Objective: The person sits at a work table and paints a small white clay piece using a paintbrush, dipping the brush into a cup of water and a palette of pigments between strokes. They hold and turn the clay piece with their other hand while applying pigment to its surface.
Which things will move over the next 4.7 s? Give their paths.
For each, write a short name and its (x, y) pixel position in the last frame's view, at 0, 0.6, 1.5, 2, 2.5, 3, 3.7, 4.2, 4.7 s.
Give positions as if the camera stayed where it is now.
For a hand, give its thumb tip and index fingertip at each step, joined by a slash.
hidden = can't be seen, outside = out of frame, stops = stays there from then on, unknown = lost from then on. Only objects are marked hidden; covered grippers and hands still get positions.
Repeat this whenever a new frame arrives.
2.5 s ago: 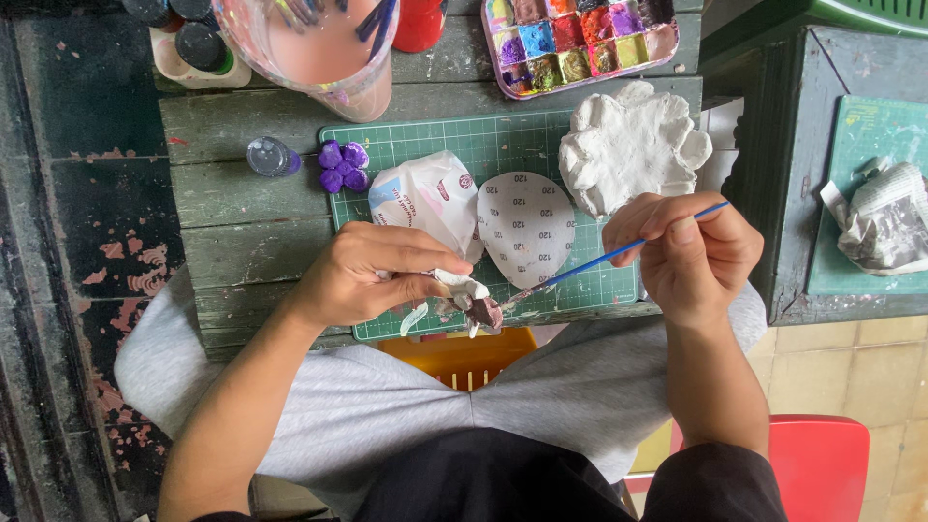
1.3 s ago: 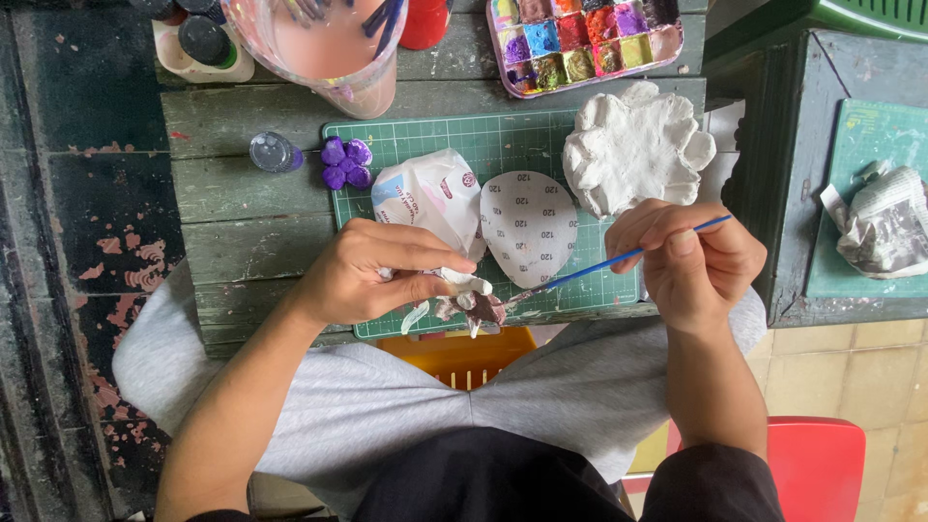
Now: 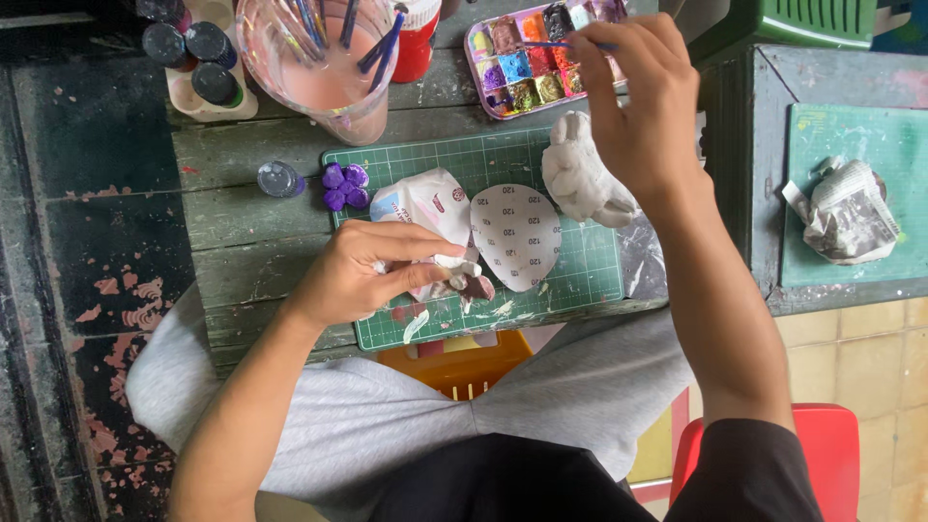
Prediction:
blue-handled paintbrush: (566, 45) (549, 29) (587, 292) (589, 313) (586, 312) (580, 296) (575, 320) (554, 322) (565, 320)
small white clay piece with mauve paint: (463, 276) (450, 258) (437, 290) (434, 287) (435, 286) (437, 286) (425, 263) (426, 261) (440, 261)
crumpled white tissue: (380, 267) (378, 291) (393, 295) stops
left hand: (437, 275)/(458, 250) (435, 241)/(454, 230) (421, 266)/(444, 253) (418, 265)/(436, 250) (418, 264)/(436, 247) (421, 268)/(440, 250) (409, 236)/(435, 228) stops
right hand: (599, 53)/(593, 47) (564, 31)/(561, 29) (671, 283)/(645, 284) (665, 304)/(640, 296) (662, 303)/(635, 297) (658, 295)/(633, 288) (652, 348)/(640, 328) (602, 343)/(603, 336) (607, 335)/(603, 328)

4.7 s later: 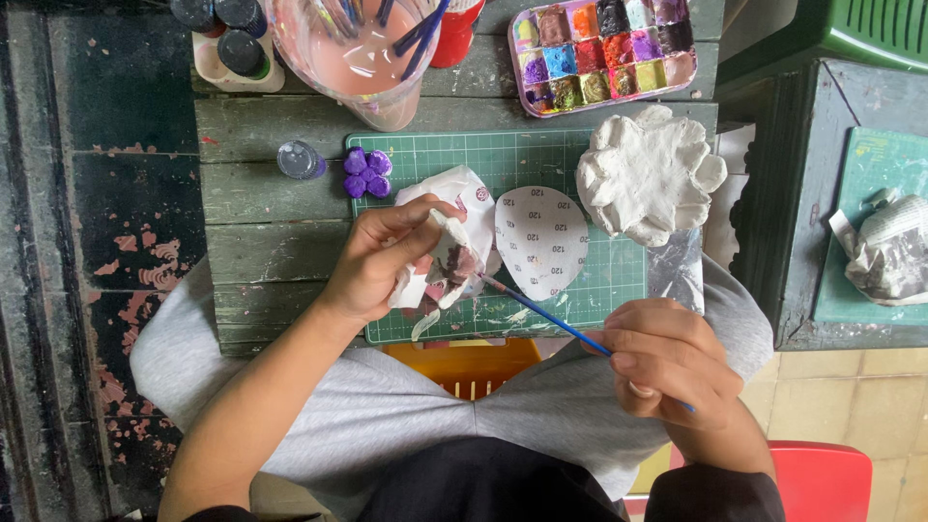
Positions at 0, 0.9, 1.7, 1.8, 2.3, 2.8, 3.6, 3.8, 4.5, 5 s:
blue-handled paintbrush: (583, 339) (597, 341) (575, 333) (609, 322) (611, 30) (610, 39) (584, 315) (552, 326) (545, 315) (546, 308)
small white clay piece with mauve paint: (457, 260) (458, 250) (451, 247) (454, 246) (451, 237) (453, 235) (437, 240) (434, 239) stops
left hand: (434, 230)/(457, 217) (433, 225)/(450, 218) (430, 220)/(450, 213) (429, 220)/(450, 211) (428, 209)/(450, 199) (434, 211)/(456, 203) (428, 218)/(461, 221) (426, 224)/(464, 220) (423, 223)/(453, 217) (419, 221)/(449, 216)
right hand: (626, 361)/(623, 353) (632, 353)/(640, 361) (626, 355)/(628, 350) (664, 346)/(657, 330) (624, 40)/(622, 30) (612, 43)/(614, 34) (683, 365)/(663, 329) (626, 399)/(615, 353) (618, 379)/(604, 335) (620, 365)/(604, 328)

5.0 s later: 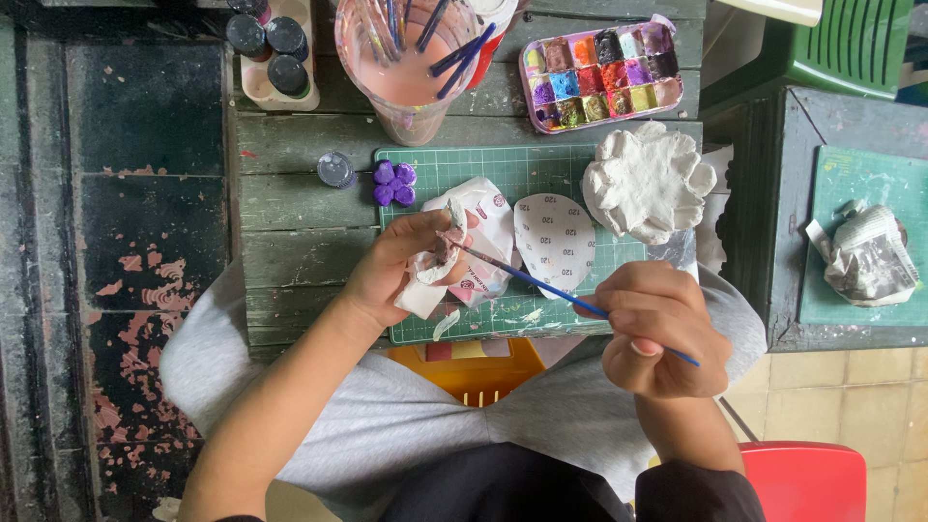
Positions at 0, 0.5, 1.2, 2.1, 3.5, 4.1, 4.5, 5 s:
blue-handled paintbrush: (567, 297) (566, 303) (560, 314) (554, 313) (655, 13) (603, 26) (601, 18) (606, 11)
right hand: (639, 341)/(619, 315) (633, 341)/(617, 314) (616, 354)/(606, 328) (604, 359)/(604, 329) outside/(672, 0) outside/(612, 13) outside/(607, 1) outside

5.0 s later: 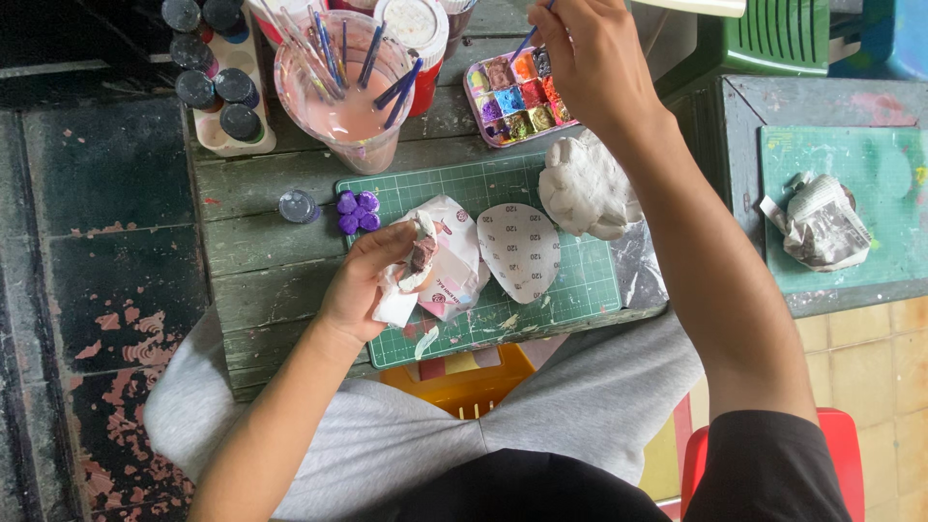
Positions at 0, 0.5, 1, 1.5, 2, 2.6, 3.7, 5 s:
blue-handled paintbrush: (535, 30) (531, 38) (519, 43) (520, 44) (528, 44) (567, 63) (535, 311) (543, 257)
small white clay piece with mauve paint: (419, 252) (418, 250) (419, 249) (418, 247) (420, 249) (410, 242) (410, 261) (414, 278)
crumpled white tissue: (394, 306) (394, 305) (395, 304) (394, 304) (394, 304) (393, 304) (402, 320) (403, 333)
left hand: (405, 233)/(422, 240) (403, 233)/(422, 239) (404, 232)/(422, 241) (402, 230)/(421, 242) (404, 230)/(423, 241) (399, 233)/(432, 231) (403, 259)/(438, 253) (406, 271)/(443, 273)
right hand: (533, 2)/(536, 11) (527, 13)/(532, 24) (509, 28)/(516, 39) (518, 27)/(525, 35) (538, 33)/(535, 46) (572, 65)/(565, 70) (583, 328)/(573, 319) (610, 244)/(585, 240)

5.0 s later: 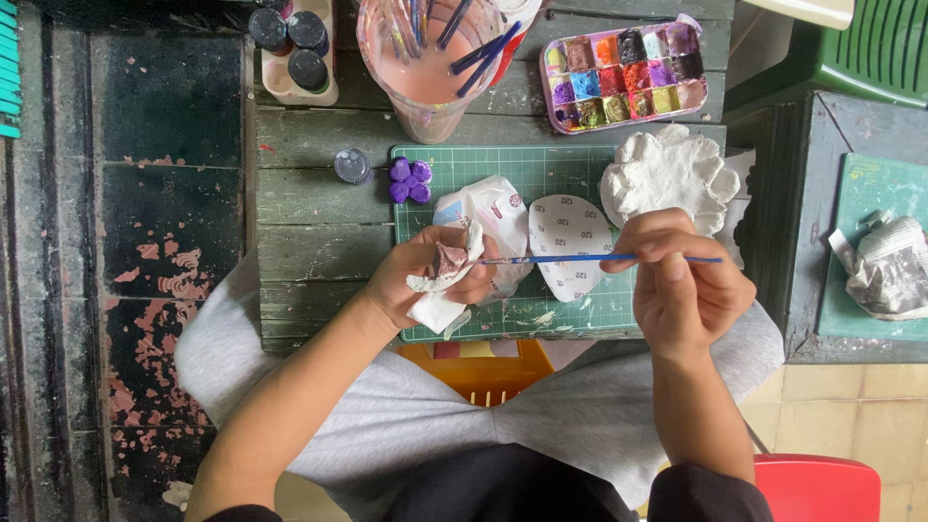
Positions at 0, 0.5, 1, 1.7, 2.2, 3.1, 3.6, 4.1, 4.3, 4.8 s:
blue-handled paintbrush: (594, 258) (586, 329) (590, 312) (589, 318) (585, 333) (564, 348) (557, 352) (564, 337) (561, 344) (560, 330)
small white clay piece with mauve paint: (454, 258) (457, 250) (457, 256) (456, 255) (456, 253) (464, 246) (464, 244) stops
crumpled white tissue: (435, 312) (437, 305) (435, 305) (435, 303) (435, 301) (437, 296) stops
left hand: (447, 250)/(484, 257) (453, 245)/(488, 249) (455, 247)/(484, 250) (455, 238)/(482, 244) (454, 237)/(484, 242) (451, 231)/(469, 230) (451, 230)/(477, 229) (451, 229)/(481, 228) (451, 225)/(481, 225) (446, 231)/(476, 226)
right hand: (672, 256)/(645, 248) (641, 346)/(628, 336) (645, 329)/(629, 319) (650, 337)/(636, 325) (632, 342)/(625, 332) (607, 366)/(600, 363) (594, 366)/(593, 367) (600, 358)/(596, 358) stops

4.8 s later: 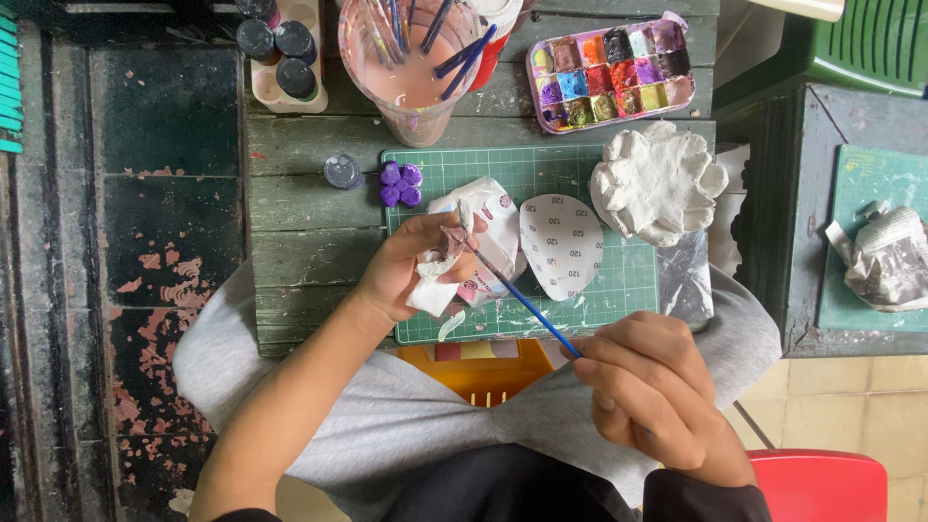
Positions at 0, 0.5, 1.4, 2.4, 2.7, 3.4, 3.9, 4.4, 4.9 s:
blue-handled paintbrush: (551, 328) (561, 327) (560, 329) (580, 317) (584, 315) (576, 329) (575, 320) (687, 263) (527, 266)
small white clay piece with mauve paint: (454, 241) (453, 241) (453, 249) (453, 252) (454, 253) (454, 252) (453, 253) (466, 263) (477, 346)
crumpled white tissue: (431, 294) (431, 295) (431, 299) (431, 300) (429, 300) (429, 301) (430, 301) (432, 303) (419, 320)
left hand: (440, 233)/(469, 227) (447, 237)/(476, 231) (444, 237)/(471, 233) (444, 238)/(465, 237) (448, 236)/(472, 238) (449, 242)/(477, 242) (448, 240)/(474, 241) (460, 247)/(487, 250) (485, 321)/(502, 317)
right hand: (590, 352)/(590, 354) (607, 353)/(604, 342) (608, 347)/(607, 340) (636, 320)/(626, 310) (631, 326)/(624, 314) (621, 334)/(619, 323) (629, 333)/(625, 322) (686, 321)/(671, 306) (542, 357)/(529, 340)

